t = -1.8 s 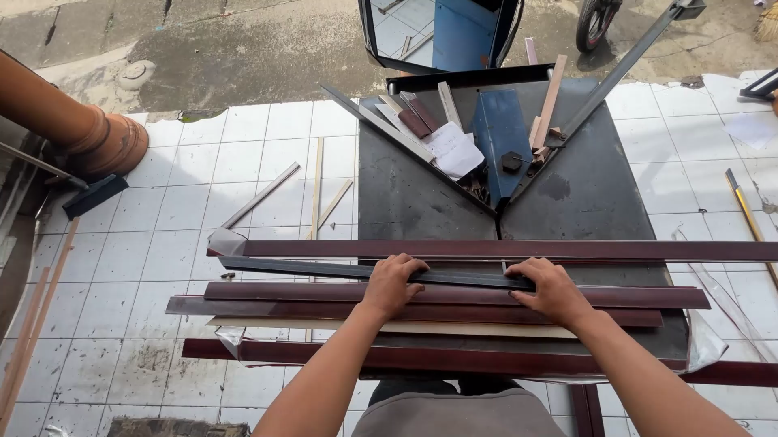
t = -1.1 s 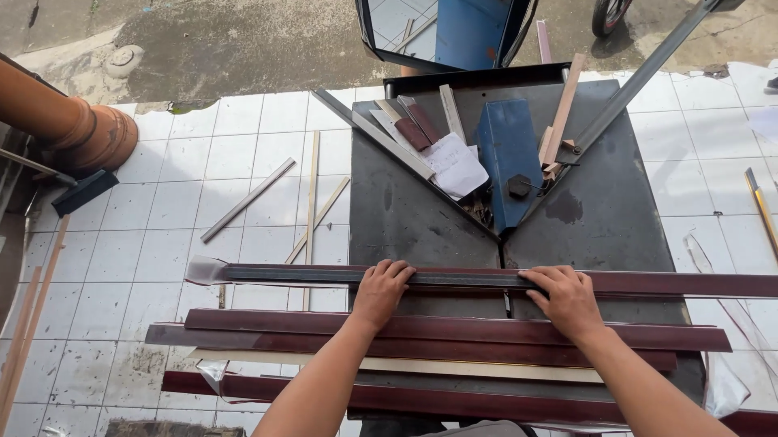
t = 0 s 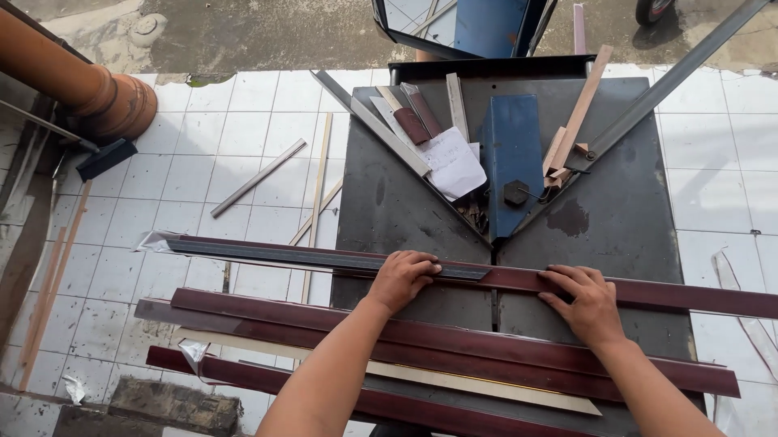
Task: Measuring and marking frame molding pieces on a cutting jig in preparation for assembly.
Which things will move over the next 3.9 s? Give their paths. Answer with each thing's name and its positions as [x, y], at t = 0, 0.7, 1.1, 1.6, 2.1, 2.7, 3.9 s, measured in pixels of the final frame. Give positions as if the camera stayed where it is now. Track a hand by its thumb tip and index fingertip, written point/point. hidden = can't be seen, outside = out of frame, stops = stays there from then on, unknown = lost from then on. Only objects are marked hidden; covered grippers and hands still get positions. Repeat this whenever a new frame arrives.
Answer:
dark gray mitered molding strip: [328, 260] [314, 261] [299, 258] [311, 258] [330, 255] [326, 258] [322, 256]
left hand: [433, 278]/[435, 273] [418, 278]/[422, 267] [405, 280]/[403, 264] [420, 281]/[422, 266] [440, 281]/[439, 269] [439, 280]/[439, 270] [439, 274]/[439, 265]

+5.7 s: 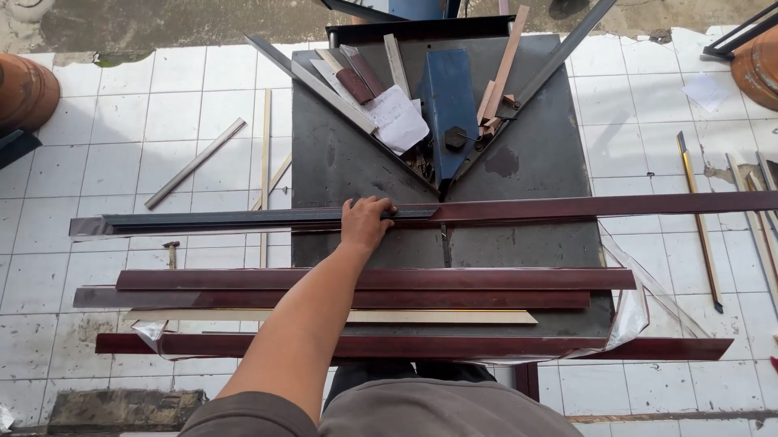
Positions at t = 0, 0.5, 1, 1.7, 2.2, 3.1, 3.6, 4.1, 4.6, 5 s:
dark gray mitered molding strip: [270, 217] [265, 218] [272, 220] [280, 223] [278, 219] [251, 212] stops
left hand: [389, 226]/[389, 217] [394, 225]/[395, 217] [392, 226]/[393, 217] [391, 229]/[391, 219] [392, 227]/[391, 218] [366, 221]/[363, 214] stops

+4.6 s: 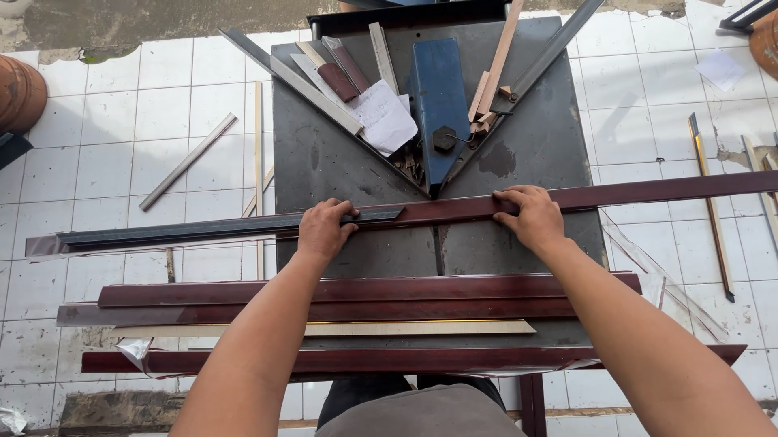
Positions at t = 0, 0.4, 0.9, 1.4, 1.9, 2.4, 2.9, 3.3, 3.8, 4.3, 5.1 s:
dark gray mitered molding strip: [231, 226] [231, 225] [226, 227] [223, 225] [224, 226] [223, 214] [224, 214] [224, 223] [242, 233] [271, 247] [279, 247]
maroon molding with plastic-covered tip: [231, 229] [229, 227] [227, 228] [224, 226] [222, 224] [221, 211] [222, 215] [223, 224] [242, 232] [269, 241] [270, 245]
maroon molding offcut: hidden hidden hidden hidden hidden hidden [609, 166] [618, 177] [606, 193] [568, 205] [463, 220]
left hand: [353, 227]/[351, 217] [353, 226]/[351, 215] [350, 225]/[347, 216] [348, 224]/[345, 216] [347, 221]/[343, 213] [345, 208]/[342, 200] [346, 210]/[343, 203] [347, 228]/[345, 220] [364, 247]/[362, 237] [395, 252]/[391, 243] [396, 263]/[401, 254]
right hand: [498, 215]/[498, 196] [498, 213]/[497, 194] [496, 212]/[493, 193] [496, 210]/[492, 190] [495, 206]/[491, 187] [492, 190]/[489, 175] [493, 192]/[489, 178] [502, 206]/[494, 188] [495, 209]/[488, 187] [529, 216]/[527, 195] [519, 238]/[507, 210]

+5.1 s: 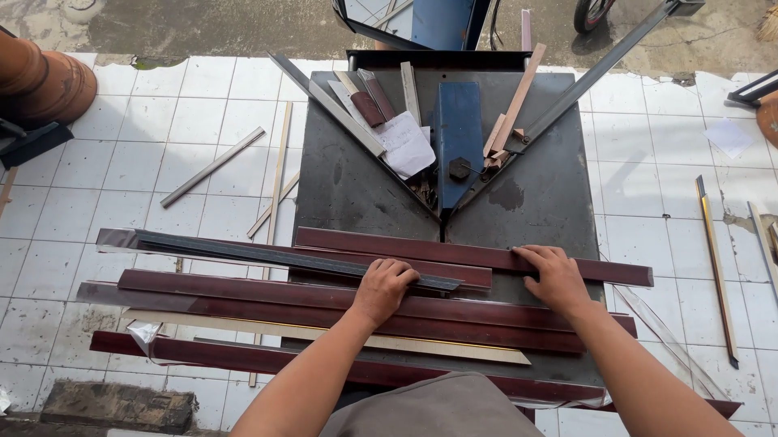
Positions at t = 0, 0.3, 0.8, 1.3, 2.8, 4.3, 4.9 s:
dark gray mitered molding strip: [297, 261] [320, 267] [318, 279] stops
maroon molding offcut: [474, 256] [481, 253] [453, 275] [482, 301] outside hidden hidden
plain maroon molding strip: [374, 302] [374, 302] [374, 302] [374, 302] [374, 302] [375, 307] [386, 290]
left hand: [407, 289]/[413, 280] [432, 304]/[437, 288] [389, 319]/[382, 304] [365, 279]/[385, 260] outside [278, 333]/[279, 320] [337, 367]/[337, 348]
right hand: [526, 279]/[517, 251] [520, 269]/[513, 243] [508, 299]/[501, 272] [517, 321]/[503, 289] [184, 265]/[162, 243] [320, 316]/[321, 300] [453, 324]/[433, 306]

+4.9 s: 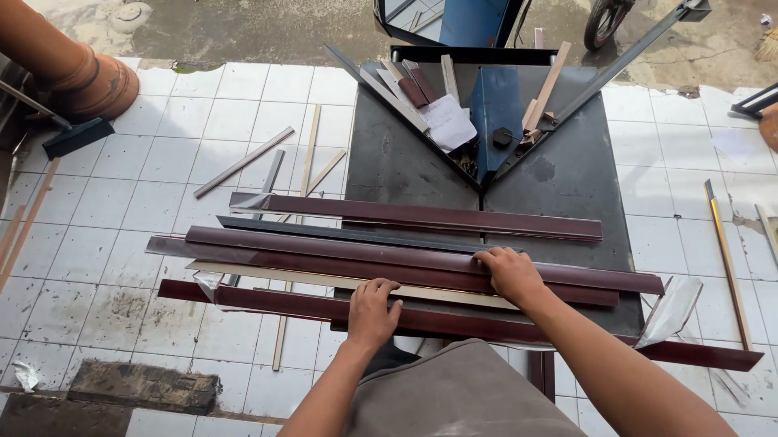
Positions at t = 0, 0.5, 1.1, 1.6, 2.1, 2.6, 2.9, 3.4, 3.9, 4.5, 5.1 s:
plain maroon molding strip: [425, 259] [441, 258] [461, 277] [410, 272] [411, 273] [423, 315] [421, 299] [403, 272] [420, 276] [424, 271] [424, 271]
long maroon molding with loose plastic wrap: [456, 324] [456, 324] [456, 324] [456, 324] [456, 324] [456, 324] [456, 324] [456, 324] [456, 324] [456, 324] [431, 316]
left hand: [397, 304]/[396, 288] [428, 291]/[427, 265] [382, 281]/[387, 260] [337, 274]/[343, 253] [348, 275]/[352, 252] [372, 326]/[373, 302] [362, 307]/[366, 283] [349, 278]/[354, 256] [378, 285]/[378, 258] [414, 306]/[403, 301] [396, 326]/[404, 298]
right hand: [499, 274]/[479, 260] [506, 278]/[498, 252] [525, 295]/[519, 266] [527, 301]/[520, 274] [539, 306]/[536, 280] [561, 340]/[559, 315] [559, 327]/[556, 301] [546, 300]/[541, 278] [537, 304]/[539, 276] [487, 254]/[486, 246] [473, 334]/[463, 302]

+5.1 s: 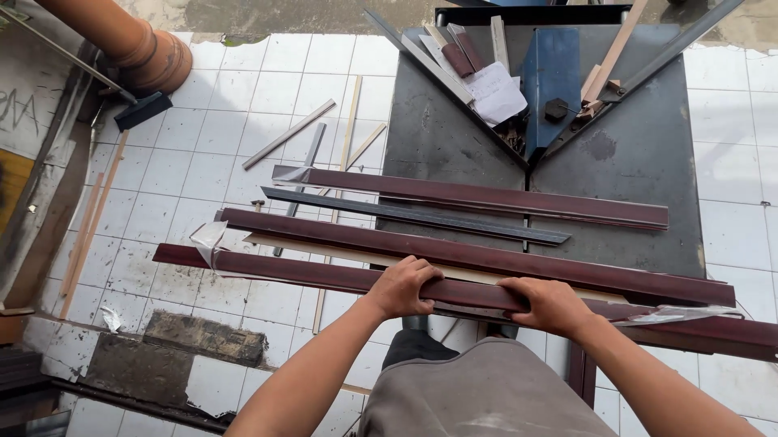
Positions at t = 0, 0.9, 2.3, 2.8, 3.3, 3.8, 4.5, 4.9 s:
maroon molding with plastic-covered tip: [468, 197] [468, 197] [468, 227] [471, 280] [471, 254] [468, 246] stops
left hand: [431, 304]/[441, 276] [421, 301]/[423, 277] [443, 254]/[448, 213] [429, 286]/[436, 263] [432, 258]/[439, 234] [450, 287]/[448, 269] [442, 300]/[453, 286] [438, 300]/[453, 287]
right hand: [512, 318]/[503, 285] [551, 324]/[549, 300] [597, 264]/[587, 242] [595, 312]/[582, 284] [592, 287]/[581, 257] [537, 289]/[537, 281] [541, 292]/[540, 280] [533, 290]/[535, 279]

